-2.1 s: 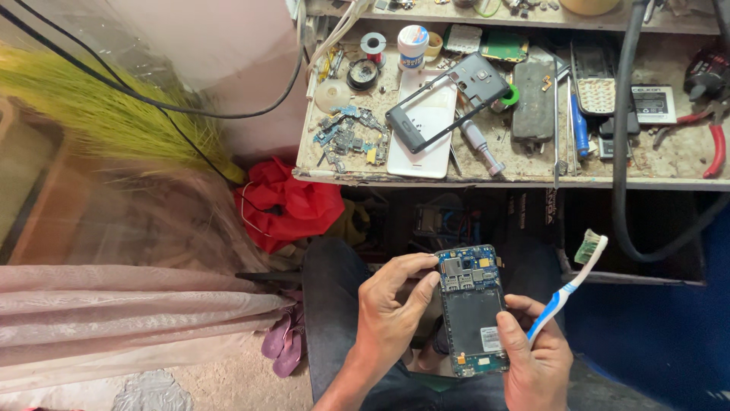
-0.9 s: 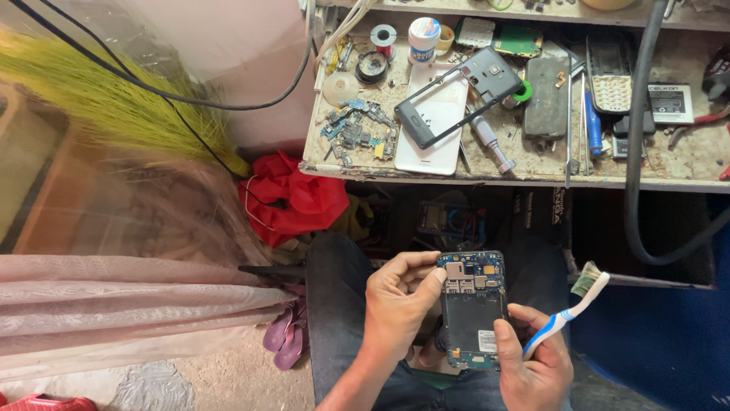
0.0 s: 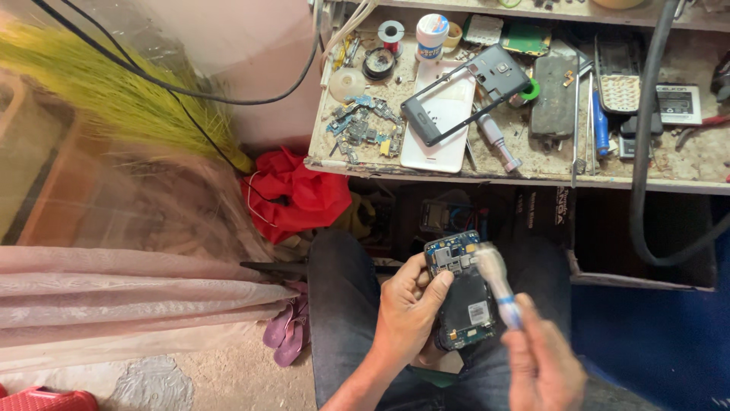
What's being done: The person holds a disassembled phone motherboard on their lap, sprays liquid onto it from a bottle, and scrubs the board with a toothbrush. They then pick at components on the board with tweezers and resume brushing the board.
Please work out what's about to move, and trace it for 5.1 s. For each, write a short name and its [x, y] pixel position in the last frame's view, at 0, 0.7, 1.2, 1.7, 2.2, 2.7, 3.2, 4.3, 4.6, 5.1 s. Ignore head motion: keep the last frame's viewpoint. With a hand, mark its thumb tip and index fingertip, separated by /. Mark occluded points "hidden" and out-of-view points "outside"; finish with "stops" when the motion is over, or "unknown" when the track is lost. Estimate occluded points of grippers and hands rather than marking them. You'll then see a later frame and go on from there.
opened smartphone with exposed motherboard: [461, 290] [459, 286] [453, 280] [452, 278] [466, 301] [469, 309] [467, 311] [462, 318] [458, 313] [450, 306]
blue and white toothbrush: [509, 311] [463, 300] [468, 297] [460, 294] [541, 271] [523, 278] [523, 280] [517, 286] [523, 285] [553, 296]
left hand: [449, 275]/[451, 256] [444, 281]/[440, 250] [443, 274]/[432, 238] [438, 276]/[422, 233] [448, 290]/[435, 242] [451, 297]/[438, 247] [446, 298]/[440, 251] [434, 288]/[440, 260] [431, 289]/[435, 257] [428, 291]/[428, 255]
right hand: [518, 334]/[524, 300] [483, 335]/[476, 299] [487, 330]/[480, 294] [483, 328]/[475, 294] [520, 309]/[517, 302] [499, 312]/[489, 295] [498, 316]/[489, 299] [491, 320]/[482, 302] [514, 312]/[494, 299] [547, 314]/[541, 283]

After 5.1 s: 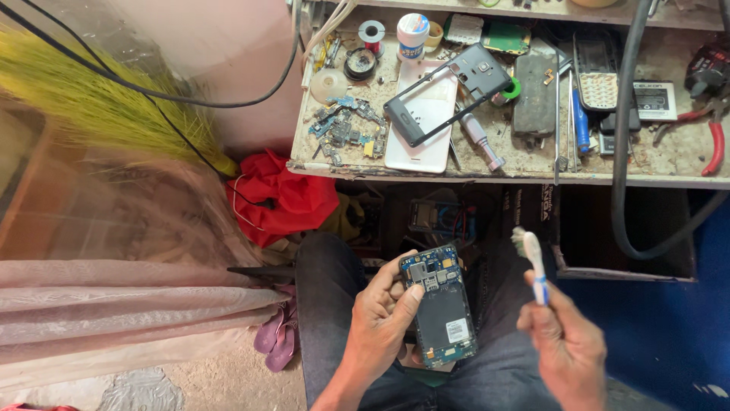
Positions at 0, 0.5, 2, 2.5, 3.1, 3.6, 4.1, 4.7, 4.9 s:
opened smartphone with exposed motherboard: [439, 305] [436, 316] [415, 317] [421, 317] [417, 314] [422, 306] [424, 317] stops
blue and white toothbrush: [541, 291] [496, 266] [561, 107] stops
left hand: [417, 291]/[416, 255] [420, 298]/[419, 261] [398, 279]/[407, 249] [412, 293]/[406, 255] [410, 290]/[403, 251] [416, 297]/[404, 255] [411, 290]/[399, 245] stops
right hand: [535, 309]/[529, 279] [522, 274]/[510, 242] [474, 262]/[474, 237] [446, 281]/[444, 265] [433, 300]/[439, 289] [426, 295]/[430, 275] [446, 295]/[456, 278] [442, 295]/[439, 270] [445, 293]/[440, 270]

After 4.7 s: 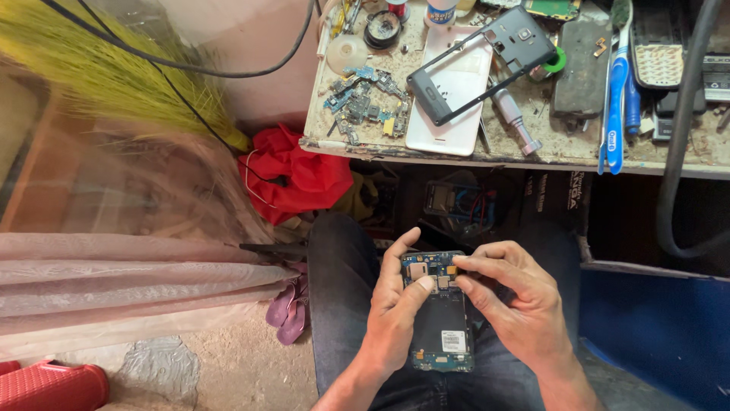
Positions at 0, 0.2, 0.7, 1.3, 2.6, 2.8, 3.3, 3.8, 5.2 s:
opened smartphone with exposed motherboard: [438, 311] [437, 309] [435, 307] [430, 295] [431, 297] [433, 299] [434, 296] [434, 292] hidden
left hand: [427, 281]/[416, 231] [430, 282]/[416, 232] [427, 281]/[412, 232] [427, 281]/[408, 239] [424, 275]/[409, 236] [423, 277]/[409, 240] [423, 278]/[410, 246] [423, 277]/[415, 253] [408, 300]/[398, 276]
right hand: [460, 284]/[459, 259] [463, 282]/[459, 258] [458, 282]/[456, 259] [449, 276]/[453, 258] [452, 277]/[455, 262] [454, 280]/[456, 262] [453, 272]/[453, 251] [451, 273]/[452, 251] [556, 295]/[569, 270]

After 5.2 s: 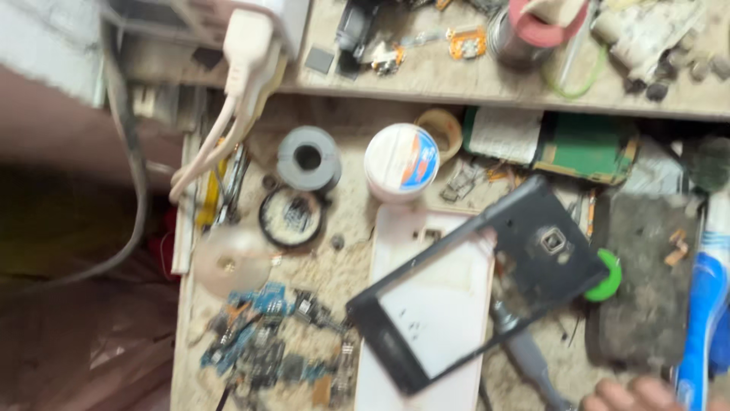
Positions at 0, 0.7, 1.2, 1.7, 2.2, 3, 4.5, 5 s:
opened smartphone with exposed motherboard: hidden hidden [389, 381] outside outside outside outside outside
left hand: [381, 384]/[367, 356] [373, 375]/[359, 343] [372, 372]/[358, 333] outside/[388, 356] outside/[387, 388] outside/[383, 392] outside/[384, 351] [411, 405]/[393, 346]
right hand: [544, 368]/[557, 340] [547, 353]/[552, 332] [540, 370]/[548, 356] outside/[472, 410] outside outside outside/[440, 391] [452, 403]/[449, 380]

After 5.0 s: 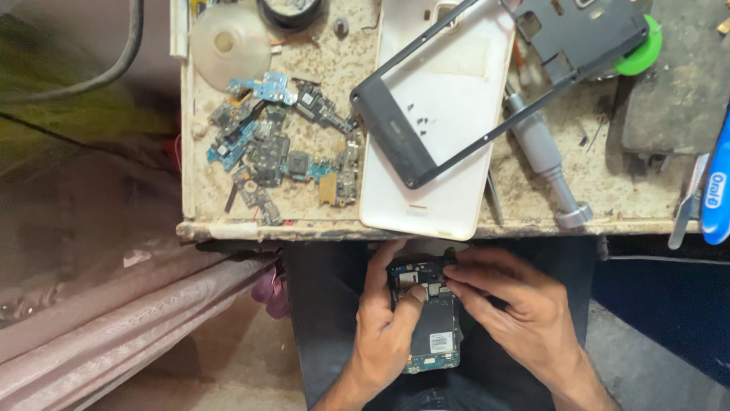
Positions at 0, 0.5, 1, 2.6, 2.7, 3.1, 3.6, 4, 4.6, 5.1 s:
opened smartphone with exposed motherboard: [427, 315] [430, 313] [437, 303] hidden hidden [432, 323] [422, 344] [417, 370] stops
right hand: [457, 289]/[455, 266] [457, 288]/[459, 265] [458, 276]/[469, 260] [463, 264]/[455, 244] [464, 261]/[455, 241] [468, 299]/[451, 285] [442, 314]/[447, 292] [442, 343]/[444, 322] stops

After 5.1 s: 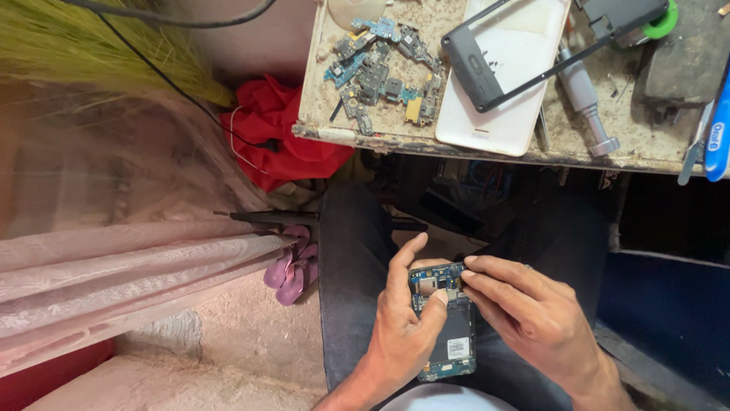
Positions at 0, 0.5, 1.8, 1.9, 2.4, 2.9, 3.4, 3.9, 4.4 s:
opened smartphone with exposed motherboard: [443, 320] [443, 316] [450, 333] [451, 335] [454, 341] [442, 332] [430, 327] stops
metal tweezers: [542, 129] [542, 129] [542, 129] [542, 129] [542, 129] [542, 129] [568, 120] [645, 67] outside
black phone mid-frame: [554, 23] [554, 23] [554, 23] [554, 23] [554, 23] [554, 23] [562, 32] [561, 23] [533, 25]
left hand: [441, 295]/[421, 238] [441, 295]/[420, 239] [449, 309]/[430, 250] [451, 312]/[431, 252] [452, 317]/[435, 257] [439, 303]/[422, 248] [427, 301]/[408, 248] stops
right hand: [468, 295]/[469, 273] [469, 295]/[470, 274] [474, 312]/[479, 295] [476, 315]/[480, 298] [481, 325]/[482, 305] [591, 205]/[606, 184] [558, 131]/[580, 140] [673, 66]/[683, 87] outside

